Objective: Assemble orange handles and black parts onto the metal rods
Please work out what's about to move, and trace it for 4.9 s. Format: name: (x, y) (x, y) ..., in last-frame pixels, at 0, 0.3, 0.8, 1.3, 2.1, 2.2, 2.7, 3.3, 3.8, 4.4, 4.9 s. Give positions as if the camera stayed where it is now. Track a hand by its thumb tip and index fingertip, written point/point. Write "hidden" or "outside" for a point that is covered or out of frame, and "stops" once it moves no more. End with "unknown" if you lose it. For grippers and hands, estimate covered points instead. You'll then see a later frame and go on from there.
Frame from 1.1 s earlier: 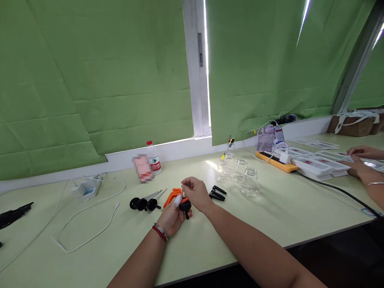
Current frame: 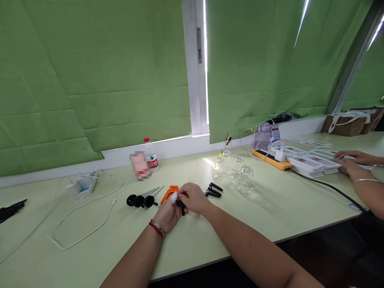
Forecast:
black pump head with orange handle and metal rod: (181, 205) (180, 205) (171, 194) (170, 194) (168, 191) (168, 190) (168, 190) (169, 191) stops
black plastic lever: hidden hidden (199, 197) (197, 198) (190, 198) (187, 200) (182, 201) (182, 203) (179, 199) (181, 199) (181, 196)
left hand: (179, 192)/(185, 193) (179, 191)/(183, 190) (168, 188)/(171, 188) (167, 189)/(170, 187) (163, 187)/(169, 186) (163, 187)/(169, 186) (163, 186)/(170, 185) (165, 187)/(171, 185) (164, 186)/(170, 179) (178, 198)/(173, 181) (177, 196)/(171, 180)
right hand: (182, 195)/(177, 198) (179, 200)/(176, 203) (199, 185)/(196, 184) (196, 191)/(193, 191) (191, 200)/(190, 200) (187, 203)/(186, 203) (184, 202)/(180, 204) (183, 202)/(178, 204) (181, 201)/(179, 203) (183, 199)/(182, 203) (183, 198)/(182, 201)

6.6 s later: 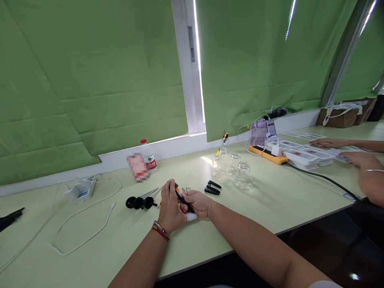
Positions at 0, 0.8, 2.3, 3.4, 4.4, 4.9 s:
black pump head with orange handle and metal rod: (178, 194) (179, 193) (176, 193) (178, 195) (185, 208) (185, 210)
left hand: (192, 210)/(174, 180) (191, 210)/(180, 183) (187, 209)/(178, 183) (188, 212)/(180, 185) (186, 196)/(187, 199) (189, 200)/(190, 200)
right hand: (181, 193)/(178, 201) (180, 195)/(177, 201) (192, 194)/(189, 196) (189, 192)/(187, 191) (187, 202)/(184, 198) (189, 207)/(186, 202)

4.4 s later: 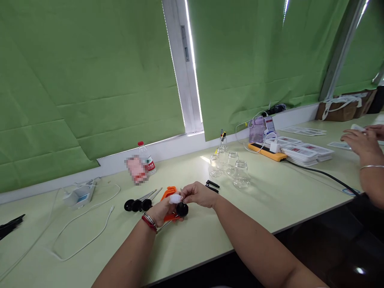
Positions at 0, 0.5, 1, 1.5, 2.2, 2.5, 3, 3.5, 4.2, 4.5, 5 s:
right hand: (184, 203)/(181, 200) (186, 209)/(183, 203) stops

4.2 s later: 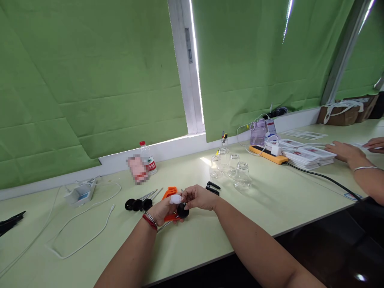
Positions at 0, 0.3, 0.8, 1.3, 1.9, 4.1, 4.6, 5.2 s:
black pump head with orange handle and metal rod: (182, 210) (182, 210) (182, 210) (183, 211) (183, 210) hidden (178, 200) (179, 200)

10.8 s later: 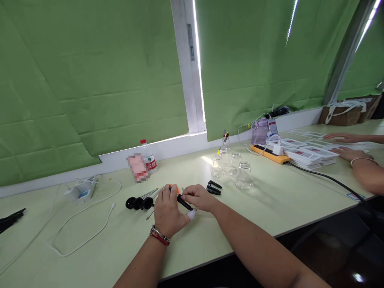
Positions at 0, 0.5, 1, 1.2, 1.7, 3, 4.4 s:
black pump head with orange handle and metal rod: (178, 197) (171, 194) (180, 203) (182, 205) (183, 206) (183, 218) (183, 220)
black plastic lever: (186, 205) (178, 201) (174, 197) (176, 198) (177, 199) (179, 206) (181, 206)
small metal pin: (182, 197) (178, 195) (180, 196) (181, 197) (181, 198) (182, 206) (184, 207)
left hand: (191, 206)/(178, 186) (183, 201)/(172, 185) (171, 188)/(181, 188) (174, 189)/(183, 189) (175, 190)/(184, 192) (179, 194)/(189, 203) (182, 196)/(190, 209)
right hand: (182, 198)/(187, 203) (181, 197)/(178, 196) (182, 199)/(178, 194) (183, 200)/(178, 196) (183, 201)/(181, 198) (185, 209)/(181, 206) (186, 211)/(186, 210)

